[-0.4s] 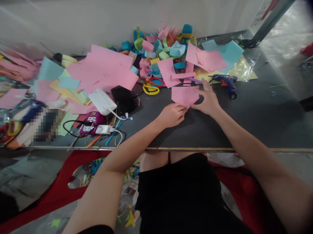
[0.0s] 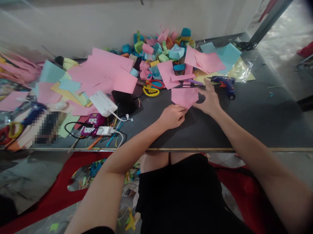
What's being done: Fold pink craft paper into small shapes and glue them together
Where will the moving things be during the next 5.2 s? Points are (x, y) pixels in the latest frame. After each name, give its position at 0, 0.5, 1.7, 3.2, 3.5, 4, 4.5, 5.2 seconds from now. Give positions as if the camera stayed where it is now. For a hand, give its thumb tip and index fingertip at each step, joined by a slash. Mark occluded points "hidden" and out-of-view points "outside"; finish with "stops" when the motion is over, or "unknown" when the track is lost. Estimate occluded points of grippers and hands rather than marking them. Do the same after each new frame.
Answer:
left hand: (183, 114)/(187, 112) (180, 113)/(185, 112) (181, 111)/(182, 113) (179, 108)/(179, 104) (180, 109)/(183, 108) (181, 110)/(183, 111) stops
right hand: (189, 104)/(190, 90) (186, 109)/(187, 93) (197, 97)/(192, 90) (185, 105)/(184, 105) (185, 105)/(184, 105) (183, 104)/(182, 104) stops

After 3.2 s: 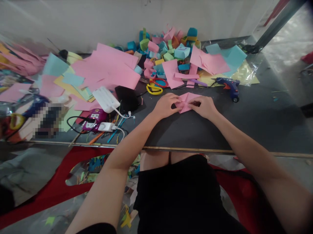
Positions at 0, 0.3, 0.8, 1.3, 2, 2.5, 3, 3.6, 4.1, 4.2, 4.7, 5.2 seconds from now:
left hand: (181, 108)/(181, 103) (183, 109)/(186, 108) (183, 110)/(185, 111) (182, 112)/(185, 112) (182, 112)/(184, 113) (181, 110)/(187, 105) (180, 110)/(186, 106) (179, 113)/(184, 105) (178, 113)/(183, 106) stops

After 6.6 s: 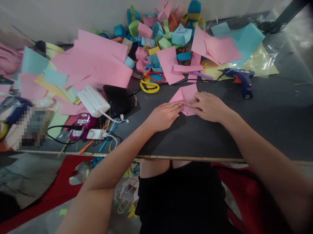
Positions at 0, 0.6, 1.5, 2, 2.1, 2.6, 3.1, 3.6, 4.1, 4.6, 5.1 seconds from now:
left hand: (177, 114)/(183, 108) (180, 118)/(187, 113) (179, 119)/(186, 114) (179, 120)/(186, 114) (179, 120)/(186, 113) (180, 121)/(186, 114) (182, 121)/(186, 115) (179, 121)/(187, 115) (178, 120)/(185, 114) (179, 114)/(178, 110) (168, 105)/(166, 102)
right hand: (192, 107)/(182, 103) (192, 107)/(183, 104) (191, 106)/(182, 103) (189, 106)/(182, 103) (189, 106)/(182, 103) (189, 106)/(182, 102) (188, 107)/(183, 102) (185, 106)/(183, 102) (185, 112)/(183, 101) stops

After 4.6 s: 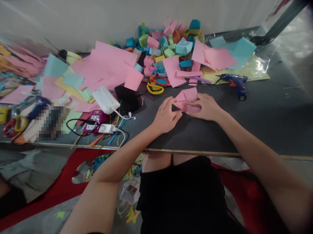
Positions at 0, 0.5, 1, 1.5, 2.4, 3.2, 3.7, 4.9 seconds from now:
left hand: (181, 112)/(180, 110) (172, 105)/(170, 103) (178, 114)/(179, 109) (181, 113)/(181, 111) (178, 112)/(179, 110) (173, 104)/(175, 100) (179, 109)/(178, 108) (183, 109)/(184, 107)
right hand: (187, 112)/(185, 102) (188, 113)/(185, 104) (186, 113)/(185, 104) (186, 112)/(184, 103) (186, 112)/(184, 103) (187, 113)/(185, 103) (189, 117)/(185, 106) (199, 114)/(195, 115)

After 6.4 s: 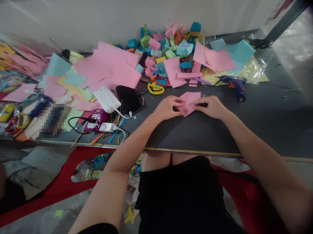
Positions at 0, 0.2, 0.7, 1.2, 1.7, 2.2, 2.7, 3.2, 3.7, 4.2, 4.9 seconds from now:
left hand: (183, 113)/(184, 106) (183, 114)/(184, 106) (183, 113)/(186, 105) (183, 113)/(186, 115) (180, 113)/(186, 118) (179, 115)/(186, 118) (179, 112)/(185, 115) (179, 113)/(187, 118) (176, 116)/(190, 116) (179, 120)/(189, 116) (183, 121)/(189, 116)
right hand: (192, 107)/(189, 105) (190, 105)/(187, 98) (190, 106)/(188, 99) (188, 105)/(185, 104) (189, 106)/(185, 105) (189, 106)/(185, 105) (189, 106)/(185, 105) (190, 104)/(185, 105) (190, 104)/(185, 104) (187, 110)/(197, 84) (191, 106)/(209, 73)

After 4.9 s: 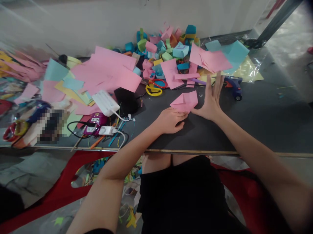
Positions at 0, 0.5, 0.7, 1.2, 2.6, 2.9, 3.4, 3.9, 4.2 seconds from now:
left hand: (181, 121)/(187, 116) (182, 122)/(187, 116) (182, 122)/(186, 116) (182, 122)/(187, 116) (182, 123)/(185, 117) (183, 124)/(185, 118) (184, 122)/(185, 118) (181, 109)/(180, 105) (180, 108)/(181, 106)
right hand: (189, 107)/(205, 74) (187, 109)/(206, 76) (192, 104)/(214, 71) (190, 107)/(211, 74) (186, 112)/(201, 79) (189, 107)/(210, 75) (188, 108)/(204, 78) (183, 112)/(179, 102) (185, 109)/(182, 103)

